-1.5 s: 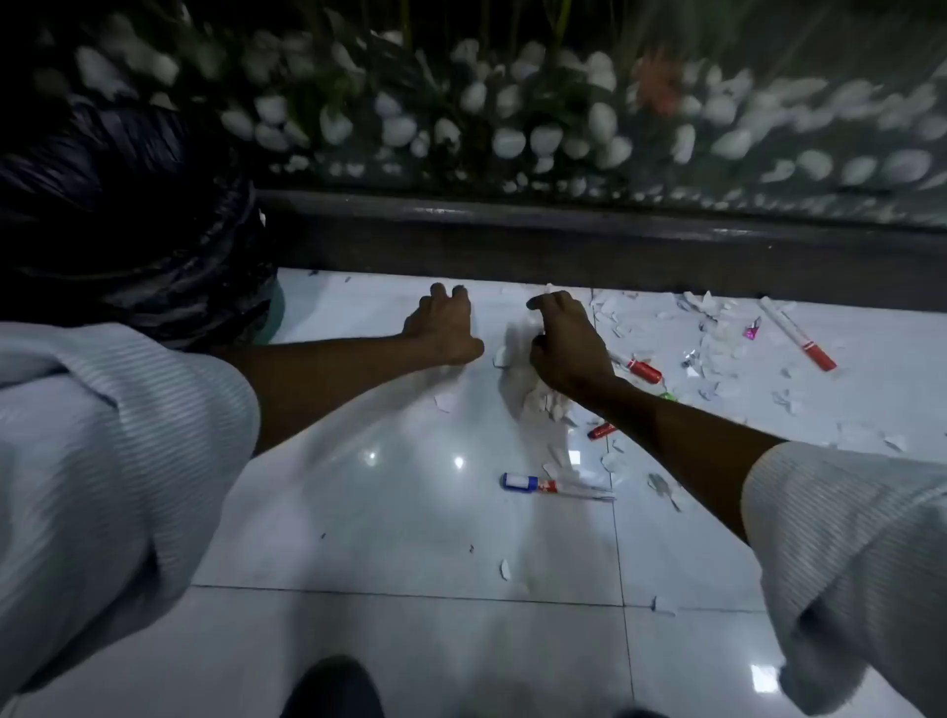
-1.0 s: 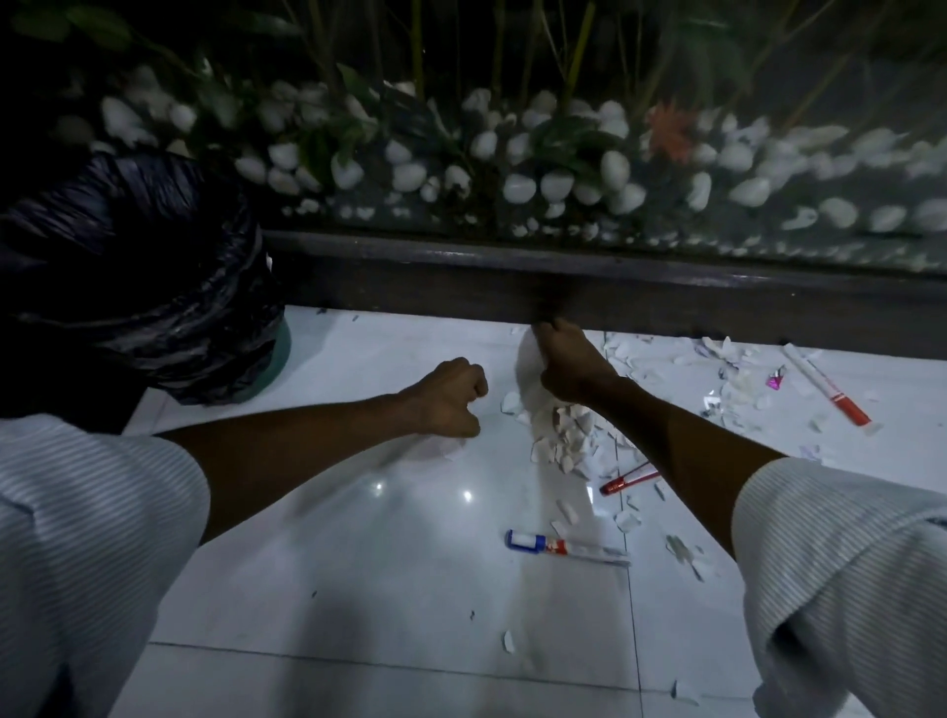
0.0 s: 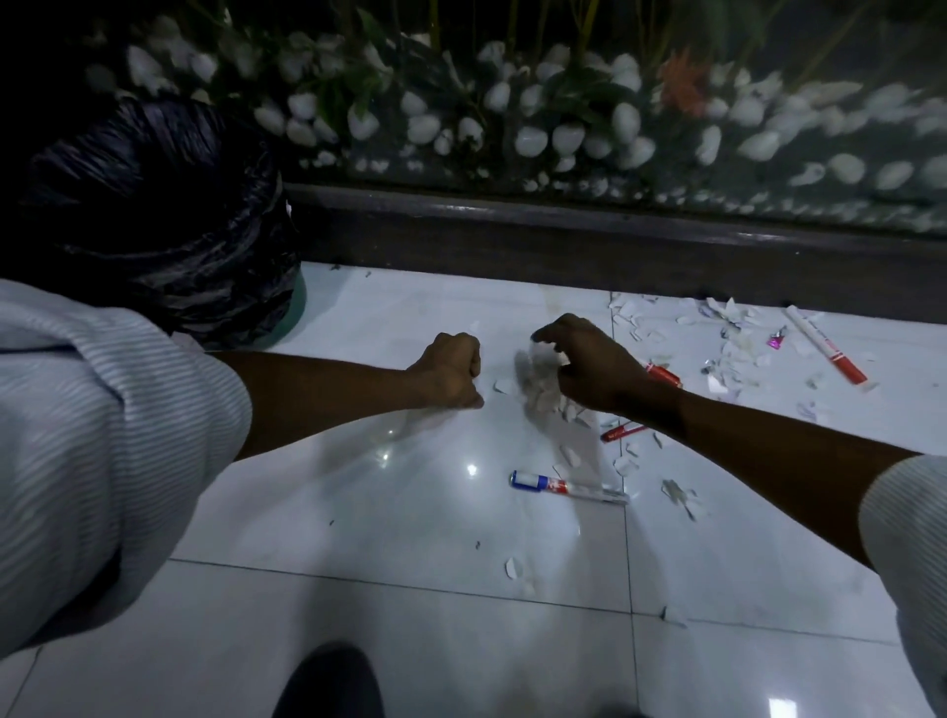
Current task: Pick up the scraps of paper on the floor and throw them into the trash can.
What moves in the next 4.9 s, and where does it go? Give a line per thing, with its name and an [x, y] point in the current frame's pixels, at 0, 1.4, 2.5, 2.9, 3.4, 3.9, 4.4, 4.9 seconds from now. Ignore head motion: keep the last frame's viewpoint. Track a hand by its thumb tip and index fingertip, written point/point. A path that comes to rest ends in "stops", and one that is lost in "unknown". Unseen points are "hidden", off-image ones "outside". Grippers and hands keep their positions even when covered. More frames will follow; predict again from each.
bunch of white paper scraps: [559, 400] [525, 387] [517, 379] [560, 372] [562, 370] [556, 343] [381, 190] [212, 205]
left hand: [474, 404]/[473, 378] [497, 400]/[497, 380] [485, 390]/[492, 354] [555, 424]/[517, 369] [507, 387]/[513, 395] [492, 373]/[502, 361] [326, 171]/[319, 159] [93, 191]/[86, 169]
right hand: [568, 376]/[540, 339] [519, 429]/[522, 365] [527, 396]/[530, 389] [562, 373]/[566, 364] [570, 374]/[575, 372] [556, 354]/[563, 349] [356, 207]/[376, 214] [130, 198]/[173, 180]

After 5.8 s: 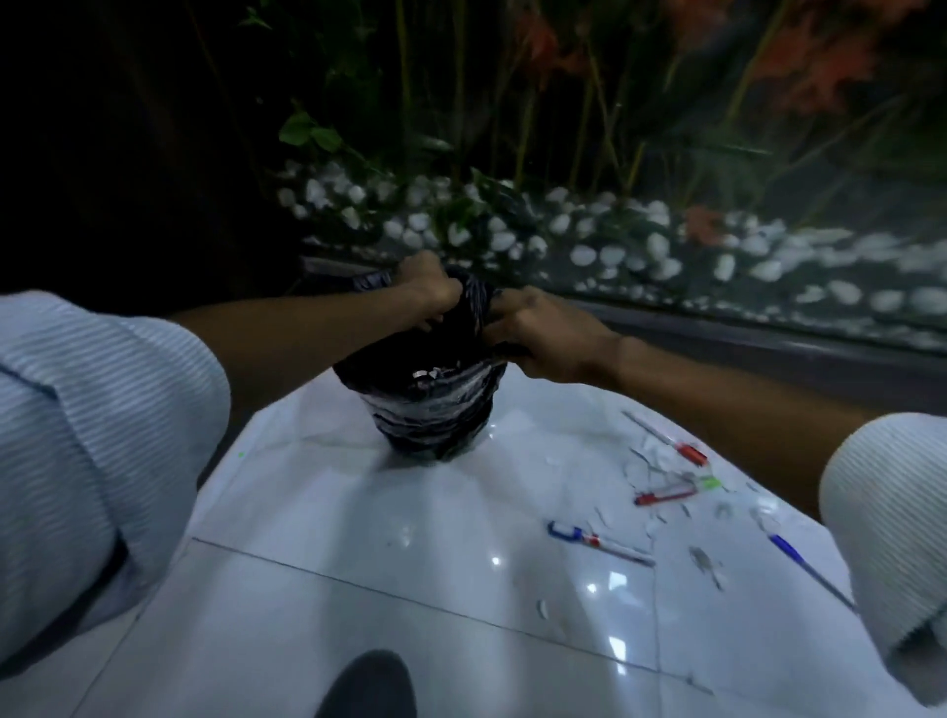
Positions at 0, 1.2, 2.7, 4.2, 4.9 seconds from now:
trash can with black liner: [426, 370] [451, 343] stops
white marker with blue cap: [598, 543] [598, 543] [561, 463] [557, 454] [557, 454]
small bunch of white paper scraps: [645, 466] [627, 458] [615, 470] [565, 498] [597, 447]
left hand: [446, 285]/[443, 305] [547, 461]/[548, 437] [554, 471]/[545, 470] [559, 507]/[551, 502] [572, 454]/[568, 459]
right hand: [497, 345]/[494, 352] [638, 470]/[638, 439] [624, 490]/[620, 464] [575, 507]/[570, 493] [611, 456]/[615, 449]

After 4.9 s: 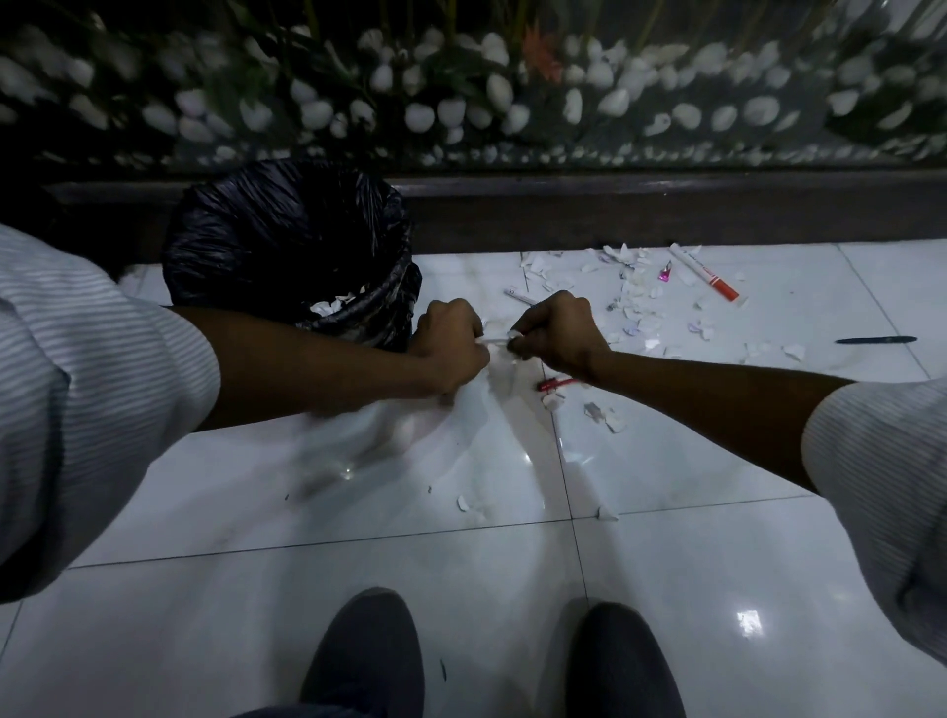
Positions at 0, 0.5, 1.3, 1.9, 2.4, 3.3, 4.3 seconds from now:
white marker with red cap: [521, 299] [521, 299] [521, 299] [521, 299] [521, 299] [561, 302] [499, 280]
small bunch of white paper scraps: [500, 340] [474, 198] [330, 295] [330, 295] [330, 295] hidden hidden
bunch of white and pink paper scraps: hidden hidden hidden hidden hidden [605, 324] [566, 342]
left hand: [474, 354]/[470, 360] [465, 206]/[464, 218] [270, 234]/[259, 239] [463, 294]/[471, 278] [450, 314]/[466, 307] [532, 321]/[534, 314] [494, 311]/[483, 270]
right hand: [515, 346]/[518, 338] [477, 216]/[489, 209] [311, 216]/[308, 206] [572, 279]/[562, 263] [562, 297]/[529, 260] [618, 329]/[606, 295] [575, 346]/[564, 313]

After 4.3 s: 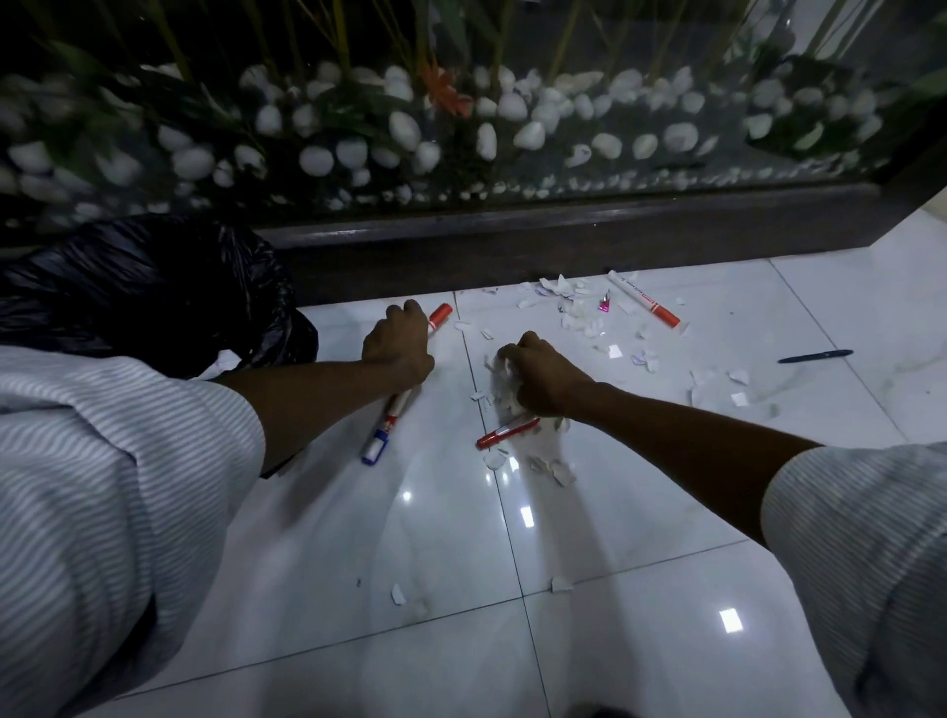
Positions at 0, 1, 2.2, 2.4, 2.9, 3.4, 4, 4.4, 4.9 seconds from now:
white marker with red cap: [426, 330] [408, 343] stops
bunch of white and pink paper scraps: [507, 388] [505, 388] [520, 369] [525, 366] [527, 372] [528, 371] [516, 369] [505, 366] [498, 365]
left hand: [427, 360]/[412, 317] [471, 309]/[486, 296] [521, 308]/[526, 313] [514, 324]/[516, 313] [509, 332]/[511, 331] [513, 357]/[517, 338] [511, 399]/[507, 345] [489, 363]/[489, 349] [481, 353]/[475, 342]
right hand: [517, 392]/[503, 356] [542, 328]/[538, 286] [563, 344]/[559, 309] [573, 332]/[587, 293] [595, 348]/[606, 297] [564, 356]/[550, 316] [529, 379]/[528, 336] [490, 400]/[500, 342] [507, 369]/[505, 359]

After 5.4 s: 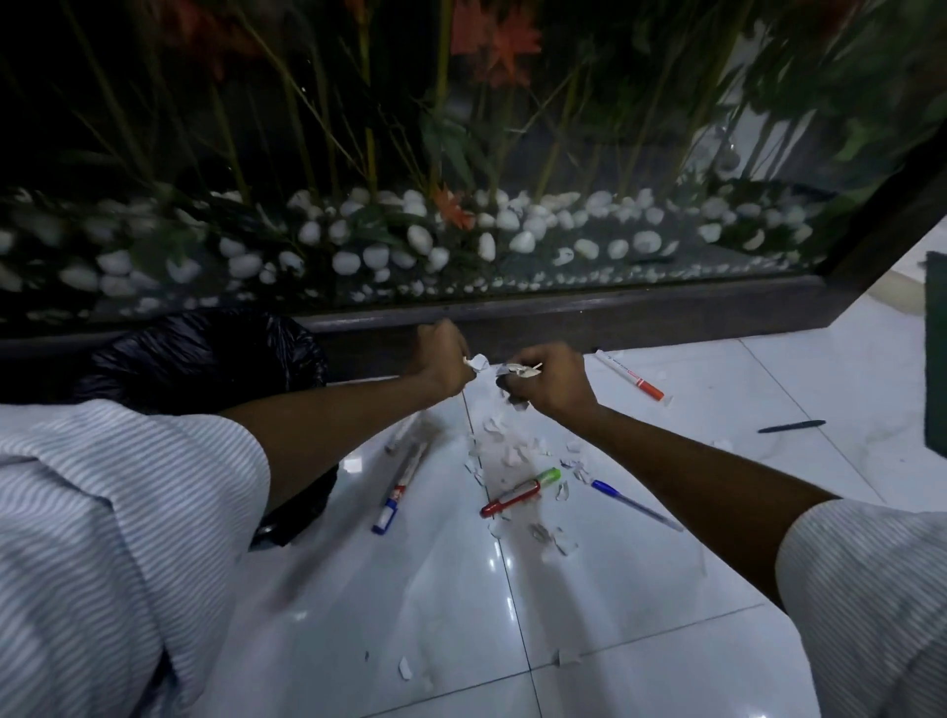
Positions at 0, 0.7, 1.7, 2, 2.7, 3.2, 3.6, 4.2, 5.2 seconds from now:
bunch of white and pink paper scraps: [496, 367] [175, 347] [241, 443] stops
left hand: [474, 373]/[465, 370] [116, 400]/[105, 398] [276, 309]/[285, 307] [266, 319]/[274, 327] [212, 335]/[228, 348] [196, 303]/[218, 318] [392, 320]/[409, 318] [480, 491]/[475, 421] [487, 459]/[479, 438]
right hand: [503, 379]/[507, 376] [172, 352]/[192, 345] [362, 353]/[352, 356] [366, 437]/[361, 423] [364, 352]/[361, 356] [259, 350]/[257, 354] [416, 365]/[426, 377] [529, 441]/[523, 388] [505, 478]/[516, 434]

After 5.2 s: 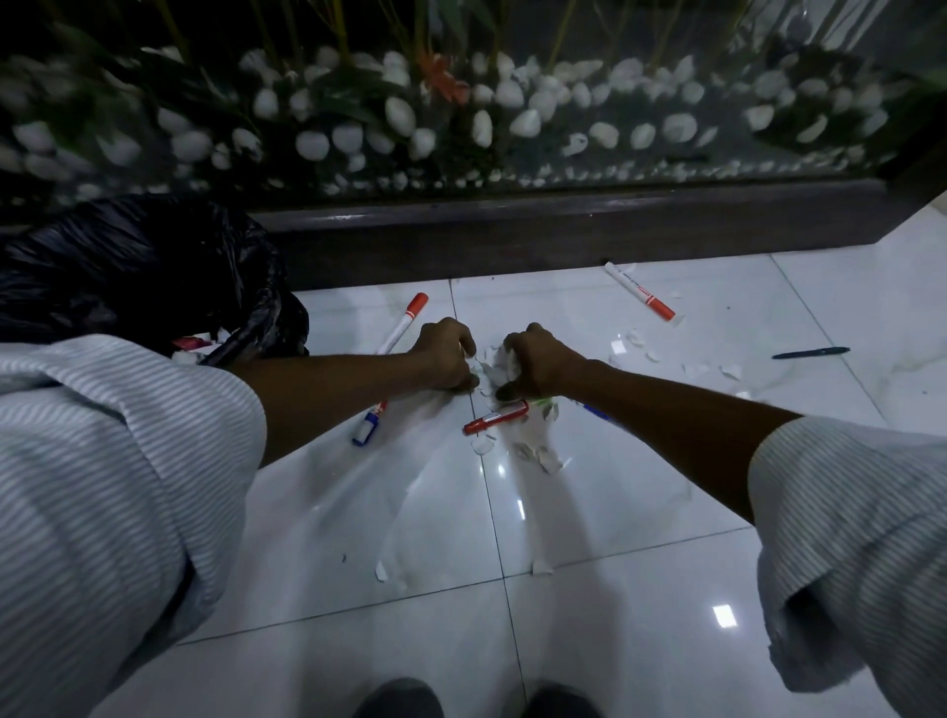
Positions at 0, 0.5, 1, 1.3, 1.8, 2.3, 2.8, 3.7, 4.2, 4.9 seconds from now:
handful of white paper scraps: [493, 370] [486, 373] [479, 378] [503, 372] [493, 375] [488, 372] [433, 272] [193, 353] stops
left hand: [475, 376]/[468, 354] [467, 363]/[461, 348] [458, 373]/[457, 359] [467, 423]/[481, 378] [472, 399]/[468, 389] [447, 392]/[443, 386] [406, 283]/[395, 283] [98, 288]/[110, 277] [398, 261]/[413, 240] [517, 419]/[503, 399]
right hand: [492, 396]/[507, 352] [478, 410]/[477, 359] [492, 375]/[484, 367] [517, 367]/[510, 358] [490, 403]/[495, 340] [490, 374]/[485, 366] [450, 283]/[456, 278] [174, 287]/[169, 272] [455, 307]/[449, 312] [567, 360]/[548, 353]

